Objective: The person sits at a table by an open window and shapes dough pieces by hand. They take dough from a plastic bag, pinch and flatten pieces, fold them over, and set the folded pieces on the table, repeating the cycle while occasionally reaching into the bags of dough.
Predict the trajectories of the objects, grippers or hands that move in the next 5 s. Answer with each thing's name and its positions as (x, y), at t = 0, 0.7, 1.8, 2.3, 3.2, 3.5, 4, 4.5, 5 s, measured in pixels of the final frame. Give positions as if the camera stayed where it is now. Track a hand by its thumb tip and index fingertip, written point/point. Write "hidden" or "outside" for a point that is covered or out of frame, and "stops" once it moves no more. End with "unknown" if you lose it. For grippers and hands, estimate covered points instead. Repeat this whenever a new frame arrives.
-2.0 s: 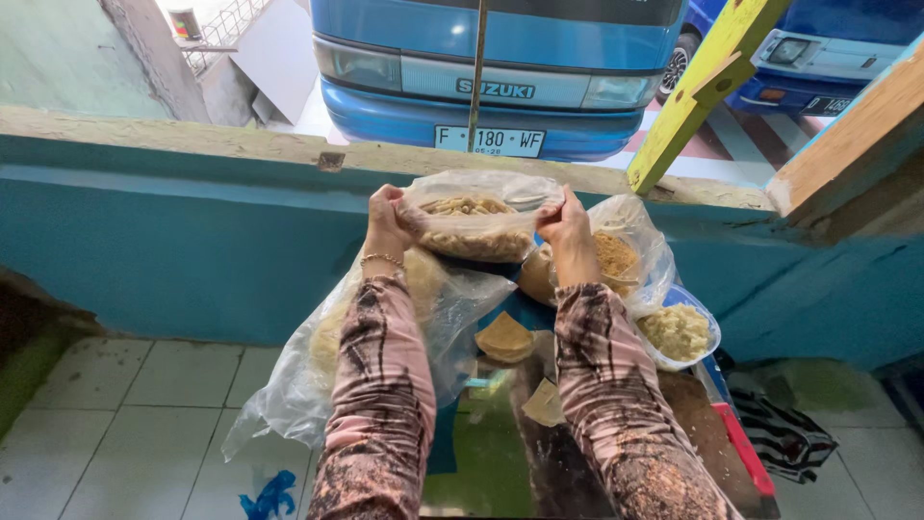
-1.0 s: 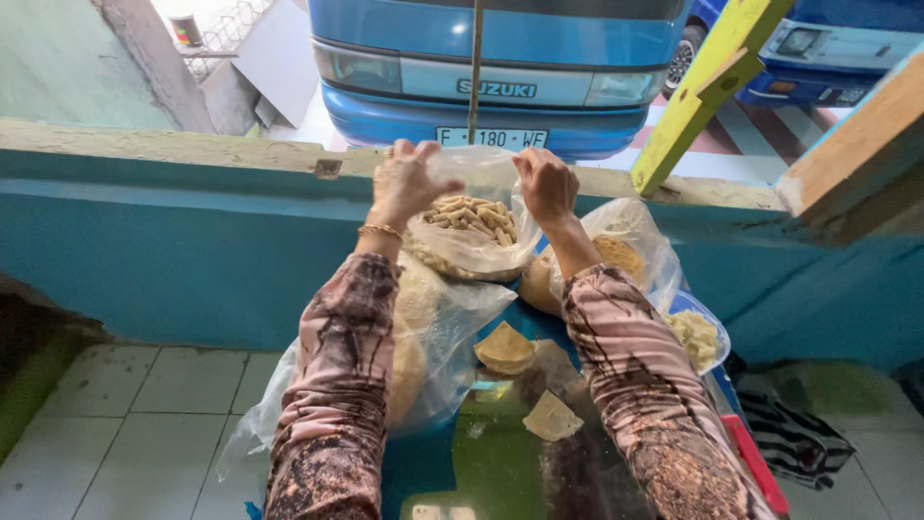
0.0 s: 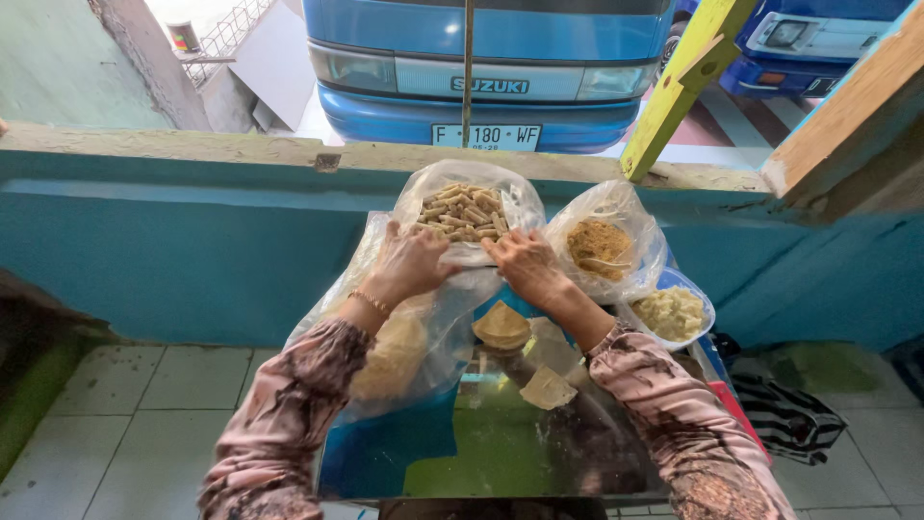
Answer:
triangular dough wrapper: (547, 389) (547, 389) (547, 389) (547, 389) (547, 389) (547, 389) (535, 370) (533, 374) (530, 404)
left hand: (462, 268)/(446, 247) (413, 170)/(413, 162) (450, 263)/(463, 242) (477, 285)/(485, 262) (473, 415)/(478, 394) (474, 419)/(481, 407) (518, 376)/(503, 367) (516, 377)/(502, 359) (509, 396)/(505, 389)
right hand: (502, 268)/(489, 241) (508, 162)/(513, 147) (501, 254)/(490, 248) (627, 433)/(618, 423) unknown

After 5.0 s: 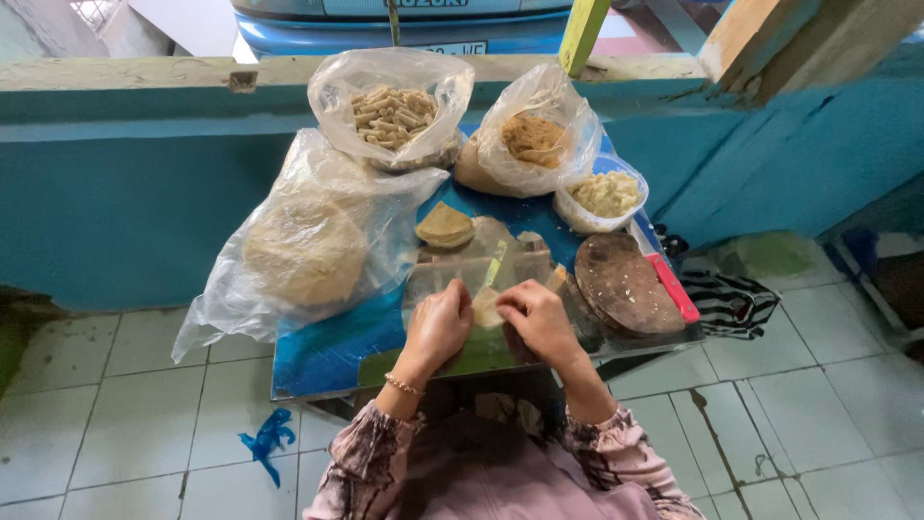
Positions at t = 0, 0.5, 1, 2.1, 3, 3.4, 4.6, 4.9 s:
white plastic spoon: hidden hidden hidden (548, 158) (548, 158) (547, 158) (521, 261) (495, 301)
left hand: (467, 305)/(463, 300) (457, 316)/(454, 315) (472, 339)/(475, 331) (467, 333)/(467, 325) (460, 333)/(461, 324) (461, 331)/(464, 324) (456, 317)/(460, 306) (467, 326)/(481, 307)
right hand: (501, 306)/(501, 298) (604, 227)/(604, 215) (509, 308)/(478, 288) (563, 149)/(563, 152) (550, 136)/(551, 141) (559, 143)/(562, 146) (538, 249)/(536, 247) (516, 302)/(507, 291)

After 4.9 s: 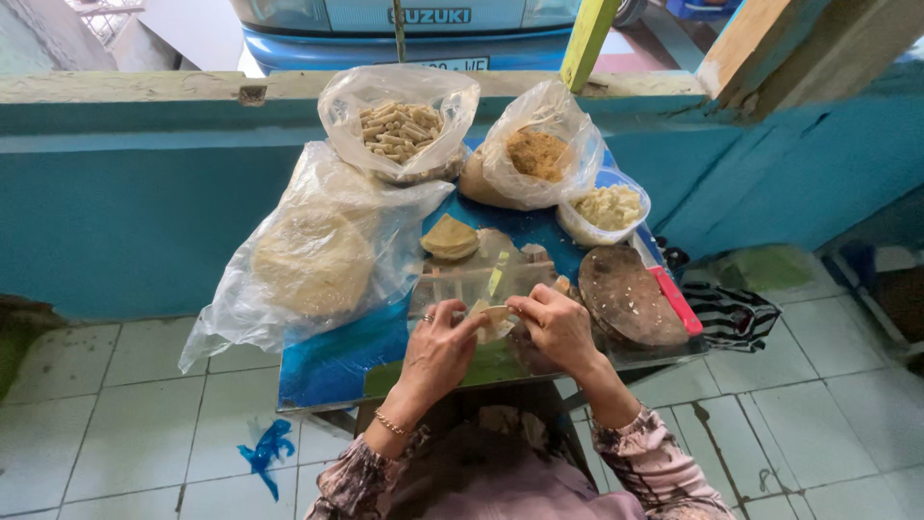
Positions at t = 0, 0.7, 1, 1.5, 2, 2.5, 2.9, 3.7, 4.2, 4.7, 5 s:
triangular dough wrapper: (491, 324) (488, 329) (488, 326) (489, 323) (487, 322) (484, 320) (479, 321) (487, 328) (488, 321) (483, 291) hidden
white plastic spoon: (498, 312) (501, 308) (554, 173) (551, 166) stops
left hand: (470, 337)/(484, 318) (463, 337)/(467, 325) (462, 334)/(458, 329) (466, 333)/(459, 331) (474, 333)/(469, 321) (481, 336)/(477, 333) (475, 320)/(472, 320) (486, 333)/(480, 334) (483, 332)/(478, 329) (451, 306)/(456, 297) (452, 309)/(459, 305)
right hand: (519, 313)/(510, 302) (529, 311)/(519, 295) (575, 179)/(573, 170) (516, 324)/(521, 316) (508, 325)/(515, 321) (494, 341)/(495, 325) (484, 323)/(492, 318) (495, 330)/(497, 322) (495, 324)/(494, 317) (493, 286)/(485, 278) (443, 117)/(439, 83)

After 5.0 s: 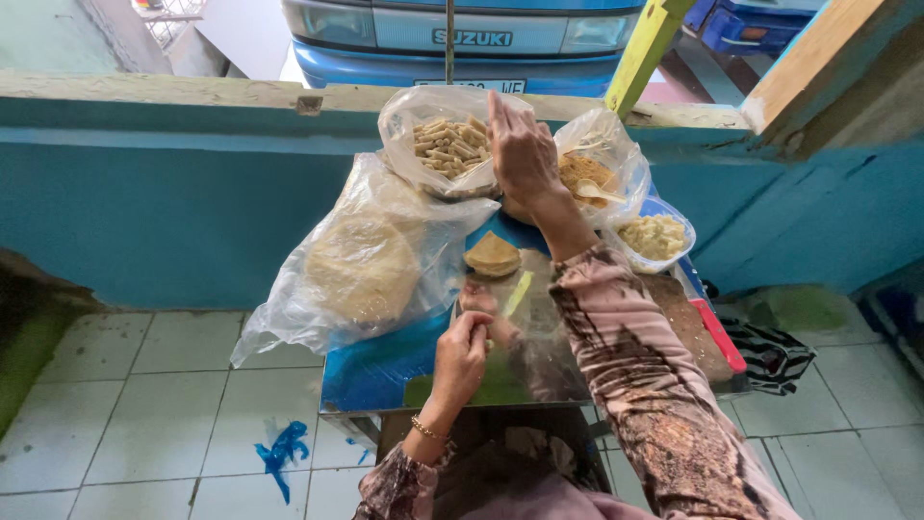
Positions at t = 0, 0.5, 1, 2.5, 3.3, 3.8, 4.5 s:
small bunch of dough wrappers: hidden (489, 247) (497, 248) (501, 265) (500, 264) (497, 272) (495, 271)
left hand: (483, 325)/(490, 321) (491, 291)/(498, 270) (500, 247)/(504, 236) (495, 265)/(503, 264) (499, 269)/(499, 270) (495, 265)/(499, 267) (493, 264)/(495, 267)
right hand: (490, 137)/(490, 104) (487, 241)/(491, 234) (504, 247)/(504, 241) (511, 266)/(511, 258) (511, 267)/(509, 262) (515, 264)/(508, 262) (518, 260)/(508, 260)

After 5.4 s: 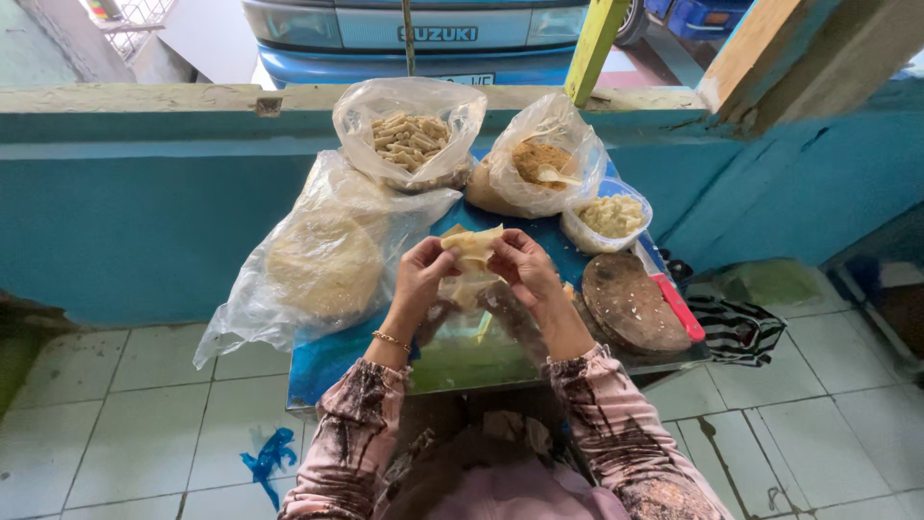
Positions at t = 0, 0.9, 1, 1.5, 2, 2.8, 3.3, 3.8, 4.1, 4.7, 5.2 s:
small bunch of dough wrappers: (462, 248) (444, 245) (447, 248) (474, 265) (473, 269) (454, 262) (470, 292) (489, 344) (482, 347) (484, 366) (483, 368)
triangular dough wrapper: (487, 241) (491, 295) (494, 293) hidden hidden (500, 287) stops
left hand: (456, 244)/(461, 246) (436, 235)/(442, 236) (439, 238)/(445, 239) (478, 268)/(479, 266) (474, 269)/(474, 271) (448, 255)/(449, 256) (468, 291)/(468, 295) (481, 338)/(481, 334) (489, 343)/(482, 345) (487, 351)/(479, 353) (487, 361)/(476, 362)
right hand: (496, 235)/(496, 230) (494, 290)/(501, 280) (494, 300)/(500, 284) (486, 279)/(488, 270) (493, 281)/(490, 275) (512, 321)/(505, 310) (517, 326)/(511, 312) (510, 336)/(502, 331) (507, 346)/(498, 343) (499, 364)/(492, 358) (495, 370)/(491, 363)

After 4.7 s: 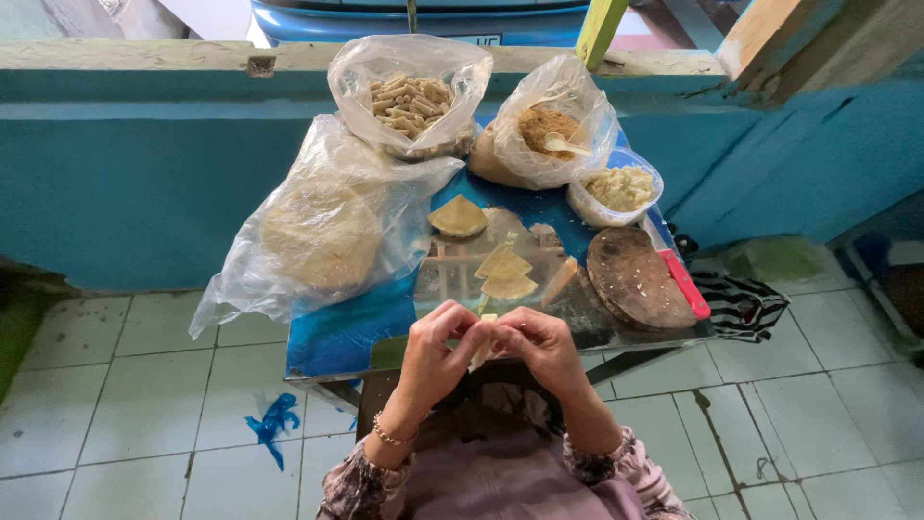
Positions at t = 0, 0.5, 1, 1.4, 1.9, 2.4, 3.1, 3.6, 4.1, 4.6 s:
small bunch of dough wrappers: (484, 339) (483, 342) (485, 345) (486, 339) (447, 335) (441, 336) (488, 347) (445, 336) (446, 337) (467, 343)
triangular dough wrapper: hidden hidden hidden hidden (547, 313) (515, 300) stops
triangular dough wrapper: hidden hidden hidden hidden hidden hidden hidden (549, 312) (524, 318) (520, 319)
left hand: (487, 325)/(479, 326) (487, 335)/(476, 335) (480, 336)/(477, 337) (479, 335)/(476, 332) (436, 327)/(432, 326) (432, 330)/(430, 328) (474, 338)/(480, 339) (436, 327)/(436, 326) (438, 331)/(440, 327) (456, 338)/(455, 337)
right hand: (499, 337)/(493, 331) (495, 343)/(491, 336) (505, 331)/(496, 334) (509, 331)/(499, 326) (567, 298)/(566, 293) (506, 318)/(510, 309) (503, 339)/(495, 334) (569, 308)/(559, 307) (518, 341)/(514, 322) (517, 338)/(520, 325)

